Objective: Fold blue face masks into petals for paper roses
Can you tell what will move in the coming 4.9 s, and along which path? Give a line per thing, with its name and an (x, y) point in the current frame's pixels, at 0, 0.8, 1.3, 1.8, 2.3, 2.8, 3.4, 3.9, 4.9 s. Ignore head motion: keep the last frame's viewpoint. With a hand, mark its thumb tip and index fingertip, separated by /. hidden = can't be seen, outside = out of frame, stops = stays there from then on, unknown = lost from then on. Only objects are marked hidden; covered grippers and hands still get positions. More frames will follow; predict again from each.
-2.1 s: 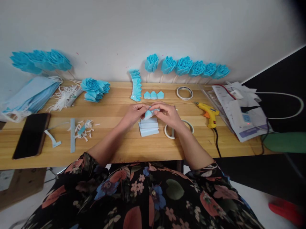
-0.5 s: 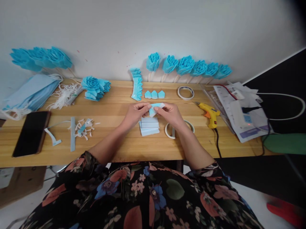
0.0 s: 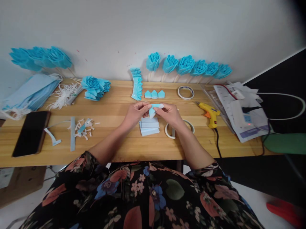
light blue mask fabric piece (petal): (153, 110) (158, 105) (157, 106) (152, 102) (153, 103) (153, 104) (156, 106) (156, 107) (151, 103)
right hand: (153, 109)/(154, 113) (159, 103)/(161, 108) (156, 105)/(161, 110) (155, 105)/(156, 105) (155, 108)/(157, 110) (157, 103)/(155, 101) (155, 105)/(161, 111) (155, 106)/(159, 111) (155, 110)/(148, 110)

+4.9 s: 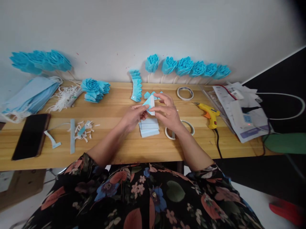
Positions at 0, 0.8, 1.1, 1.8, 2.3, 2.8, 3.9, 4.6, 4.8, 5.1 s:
light blue mask fabric piece (petal): (150, 105) (151, 105) (152, 105) (152, 106) (153, 108) (153, 111) (151, 110) (150, 108) stops
left hand: (151, 105)/(148, 111) (152, 107)/(150, 113) (153, 108)/(150, 114) (151, 109)/(149, 115) (154, 110)/(150, 116) (154, 112)/(151, 118) (154, 109)/(150, 114) (152, 108)/(149, 113) stops
right hand: (154, 111)/(148, 111) (153, 109)/(153, 103) (154, 109)/(153, 108) (153, 110)/(154, 110) (154, 109)/(161, 112) (153, 109)/(154, 108) (158, 109)/(149, 108) (153, 109)/(155, 110) stops

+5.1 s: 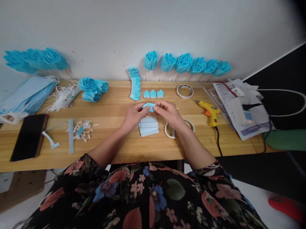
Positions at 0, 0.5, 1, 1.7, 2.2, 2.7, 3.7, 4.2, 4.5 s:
light blue mask fabric piece (petal): (149, 107) (150, 108) (150, 109) (151, 111) (148, 108) (150, 107) (151, 110) (152, 112) (151, 112)
small white tape strip: hidden hidden hidden hidden hidden hidden (174, 107) (157, 111) (155, 113)
left hand: (150, 107)/(147, 113) (152, 107)/(148, 110) (152, 109)/(148, 111) (152, 111)/(149, 113) (150, 108)/(147, 111) (150, 106)/(147, 110) (152, 110)/(149, 114) (155, 112)/(149, 115) (154, 112)/(149, 115)
right hand: (152, 107)/(154, 109) (153, 108)/(155, 110) (154, 108)/(155, 111) (154, 105)/(155, 112) (178, 90)/(175, 95) (177, 113)/(174, 111) (178, 108)/(175, 108) (161, 114)/(156, 113) (159, 114)/(154, 113)

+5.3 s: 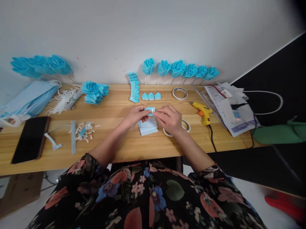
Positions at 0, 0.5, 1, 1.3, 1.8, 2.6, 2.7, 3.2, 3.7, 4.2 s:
small white tape strip: hidden hidden hidden hidden hidden hidden hidden (170, 109) (160, 110) (155, 111)
right hand: (156, 115)/(151, 114) (158, 110)/(156, 104) (155, 109)/(153, 103) (153, 114)/(152, 104) (178, 104)/(175, 101) (168, 109)/(167, 110) (168, 109)/(167, 110) (171, 107)/(170, 109) (162, 110)/(160, 111) (158, 110)/(155, 109)

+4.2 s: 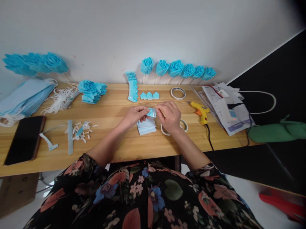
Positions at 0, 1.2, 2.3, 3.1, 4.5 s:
light blue mask fabric piece (petal): (152, 113) (149, 111) (148, 104) (147, 105) (166, 139)
left hand: (151, 110)/(148, 116) (151, 109)/(148, 114) (147, 106)/(144, 109) (147, 106)/(144, 110) (165, 139)/(166, 141)
right hand: (157, 110)/(153, 109) (154, 115)/(150, 114) (150, 105)/(149, 98) (163, 99)/(161, 92) (180, 113)/(177, 110)

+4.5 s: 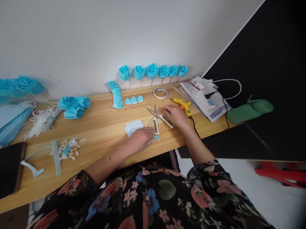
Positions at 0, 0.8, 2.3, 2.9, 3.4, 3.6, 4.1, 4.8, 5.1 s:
light blue mask fabric piece (petal): (156, 138) (155, 138) (138, 112) (136, 112) (132, 111) stops
small white tape strip: hidden hidden (150, 96) (142, 103) (136, 108) (136, 108) (135, 110) (133, 111) (132, 111)
left hand: (154, 138)/(156, 140) (155, 138)/(155, 141) (139, 114)/(139, 119) (137, 112)/(134, 118) (132, 112)/(130, 117) stops
right hand: (165, 111)/(163, 109) (158, 111)/(154, 108) (150, 98)/(147, 97) (134, 106)/(131, 102) (140, 108)/(137, 109) (140, 109)/(136, 109) (139, 110)/(135, 111) (137, 111)/(133, 111) (137, 112)/(133, 112)

